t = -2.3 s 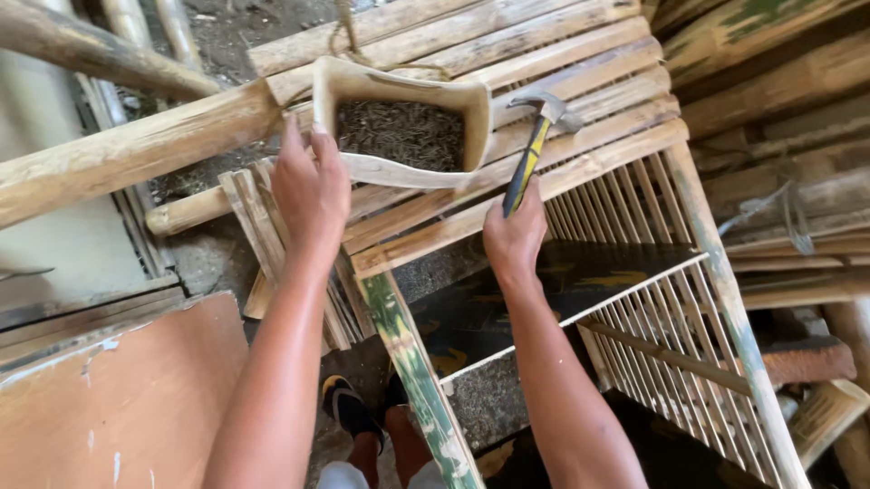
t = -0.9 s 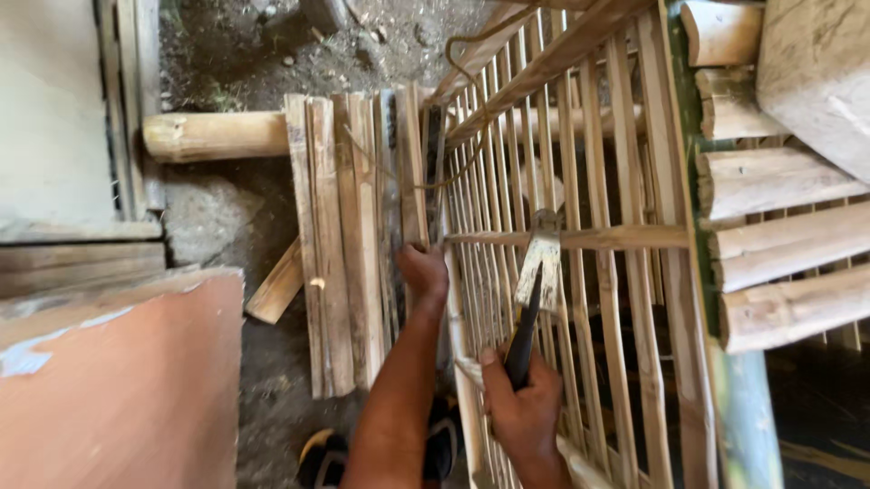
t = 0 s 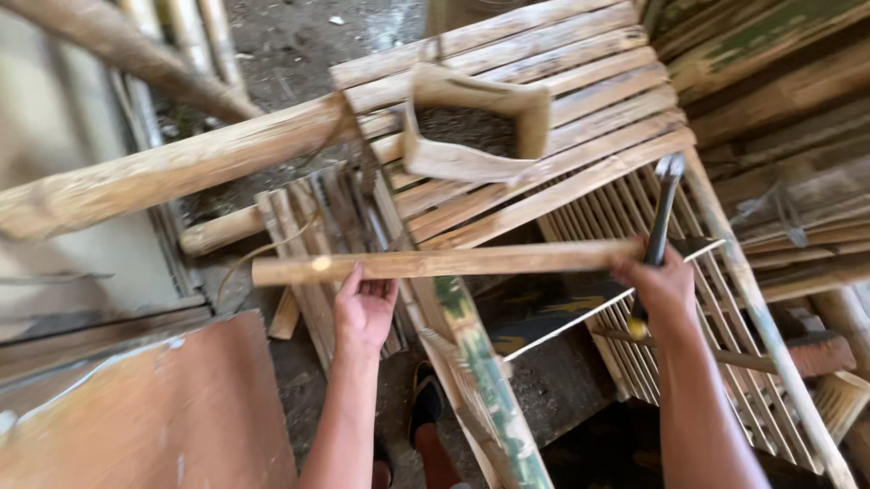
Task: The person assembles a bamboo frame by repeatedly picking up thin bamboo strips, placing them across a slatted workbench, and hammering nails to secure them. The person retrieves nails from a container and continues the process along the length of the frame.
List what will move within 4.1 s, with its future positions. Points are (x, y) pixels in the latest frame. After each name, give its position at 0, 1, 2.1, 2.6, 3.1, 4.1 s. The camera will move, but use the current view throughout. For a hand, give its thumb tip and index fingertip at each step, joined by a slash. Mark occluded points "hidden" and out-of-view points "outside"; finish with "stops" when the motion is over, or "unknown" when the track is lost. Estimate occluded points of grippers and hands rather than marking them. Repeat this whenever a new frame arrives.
claw hammer with yellow and black handle: (659, 234) (710, 150) (706, 151) (704, 151) (699, 151) (723, 184)
thin bamboo strip: (449, 262) (577, 210) (548, 226) (543, 223) (529, 225) (554, 219)
left hand: (354, 268)/(361, 265) (454, 290)/(442, 262) (467, 164)/(445, 157) (478, 124)/(475, 120) (667, 155)/(663, 149) (677, 154)/(676, 156)
right hand: (620, 262)/(632, 242) (676, 164)/(683, 160) (675, 164)/(684, 160) (672, 164)/(680, 159) (668, 164)/(678, 159) (726, 220)/(707, 230)

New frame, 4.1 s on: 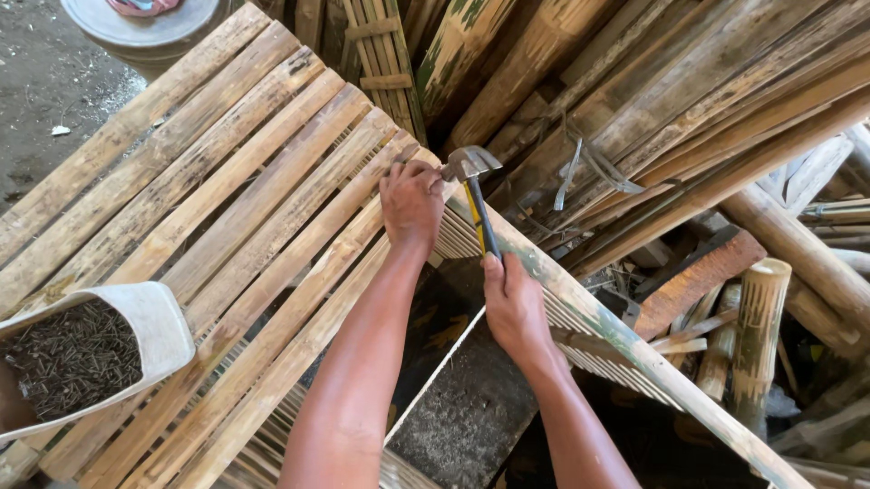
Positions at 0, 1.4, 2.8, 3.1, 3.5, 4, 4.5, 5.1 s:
claw hammer with yellow and black handle: (480, 215) (322, 333) outside outside outside outside outside (207, 469)
thin bamboo strip: (310, 342) (311, 337) (368, 284) (368, 275) (379, 280) stops
left hand: (437, 179)/(439, 180) (133, 331)/(124, 322) (202, 468)/(195, 461) (213, 473)/(193, 462) (224, 485)/(181, 464) (221, 487)/(194, 464) outside/(176, 478) (219, 458)/(217, 448)
right hand: (493, 264)/(491, 270) (339, 386)/(336, 405) outside outside outside outside outside outside

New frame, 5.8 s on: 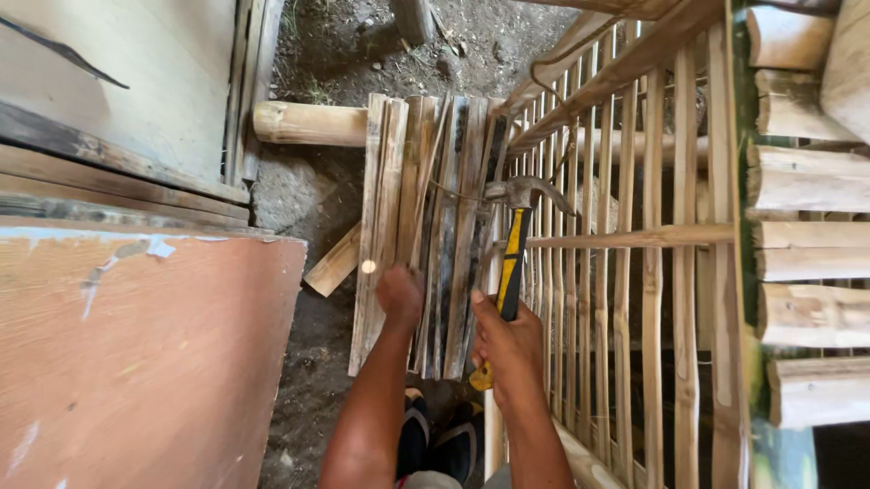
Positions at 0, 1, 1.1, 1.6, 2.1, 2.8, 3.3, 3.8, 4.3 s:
claw hammer with yellow and black handle: (513, 269) outside outside outside outside outside outside outside outside
thin reddish bamboo strip: (419, 231) (665, 341) (743, 358) (841, 387) (835, 375) (747, 348) (760, 351) (827, 375) (832, 379)
left hand: (422, 263)/(409, 269) (441, 213)/(451, 208) (489, 258)/(491, 248) (655, 471)/(658, 419) (669, 461)/(671, 399) (820, 91)/(816, 79) outside outside outside
right hand: (475, 296)/(484, 315) outside outside outside outside outside outside outside outside

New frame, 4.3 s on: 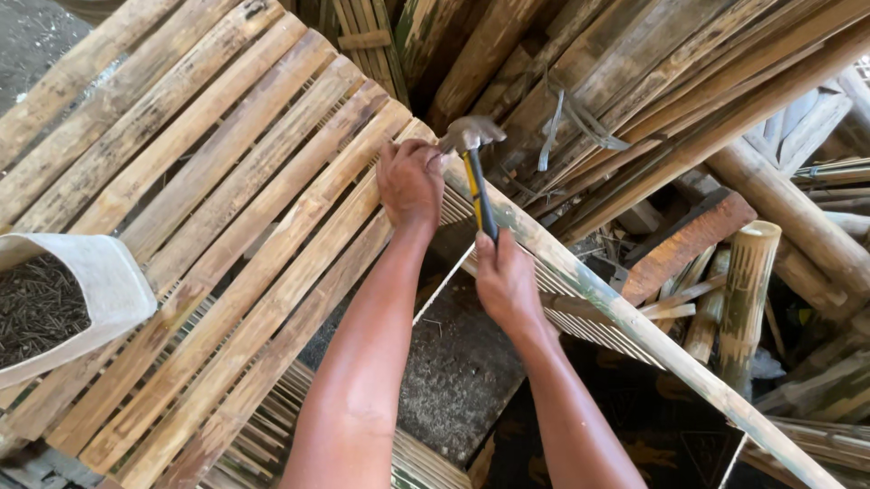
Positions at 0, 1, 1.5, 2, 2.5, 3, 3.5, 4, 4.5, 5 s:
claw hammer with yellow and black handle: (478, 194) (497, 174) (313, 292) (218, 389) outside outside outside outside outside outside
thin reddish bamboo strip: (302, 323) (301, 321) (304, 313) (304, 313) (304, 313) (313, 310) (295, 324) stops
left hand: (438, 160)/(441, 154) (416, 153)/(419, 125) (89, 286)/(70, 281) (53, 270)/(38, 274) (148, 453)/(155, 421) (208, 448)/(211, 444) (222, 457)/(198, 444) (230, 463)/(194, 446) (223, 473)/(190, 452) (211, 478)/(206, 464)
right hand: (482, 235)/(493, 255) (493, 221)/(492, 242) (318, 343)/(323, 357) (224, 451)/(238, 461) outside outside outside outside outside outside

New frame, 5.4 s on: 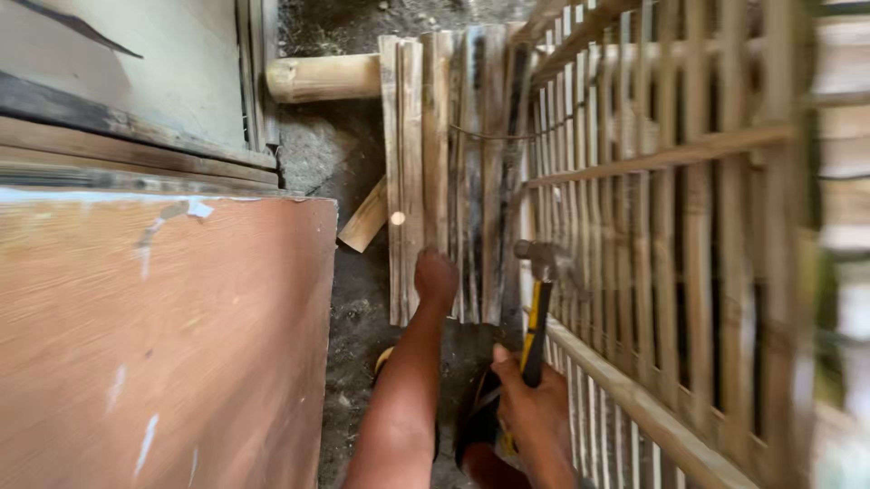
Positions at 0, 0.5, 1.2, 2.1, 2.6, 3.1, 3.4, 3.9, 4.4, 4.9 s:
claw hammer with yellow and black handle: (536, 330) (526, 335) outside outside outside outside outside outside outside outside
thin brownish bamboo strip: (435, 183) (457, 222) (854, 303) outside (821, 347) (826, 349) (811, 357) outside outside outside
left hand: (448, 240)/(439, 244) (470, 251)/(462, 252) (663, 241)/(734, 178) (674, 457)/(700, 408) outside outside outside outside outside outside
right hand: (497, 350)/(495, 367) (495, 354)/(510, 328) outside outside outside outside outside outside outside outside

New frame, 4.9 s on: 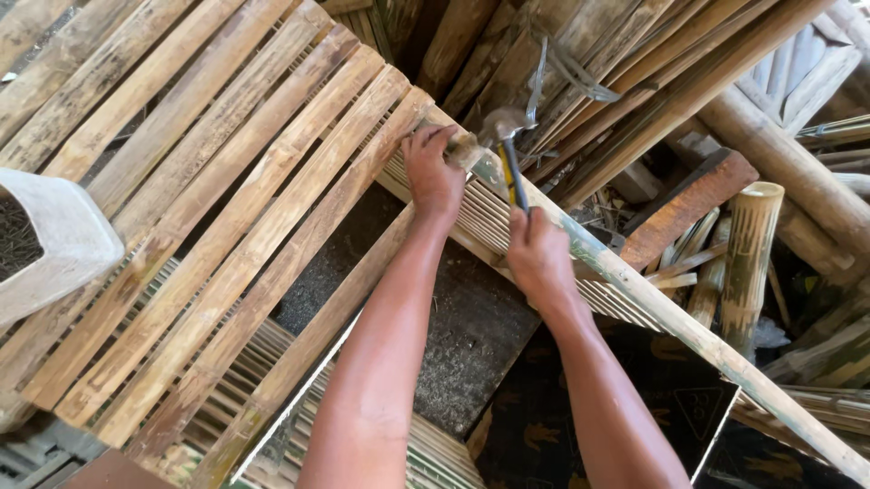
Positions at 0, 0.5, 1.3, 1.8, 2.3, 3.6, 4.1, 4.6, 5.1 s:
claw hammer with yellow and black handle: (514, 183) (513, 169) (203, 301) (264, 407) (296, 485) outside outside (233, 451) (236, 417)
thin brownish bamboo strip: (340, 306) (335, 310) (329, 310) (329, 310) (346, 299) (365, 280) (378, 300) (378, 300) hidden
left hand: (448, 161)/(453, 132) (456, 161)/(447, 140) (80, 210)/(47, 201) (24, 280)/(29, 284) (215, 452)/(214, 443) (242, 465)/(228, 431) outside/(229, 456) (221, 414)/(222, 403) (200, 377)/(191, 383)
right hand: (518, 221)/(515, 238) (521, 216)/(521, 229) (215, 368)/(228, 357) (268, 472)/(280, 458) outside outside outside (220, 479)/(244, 487) (225, 446)/(241, 453)

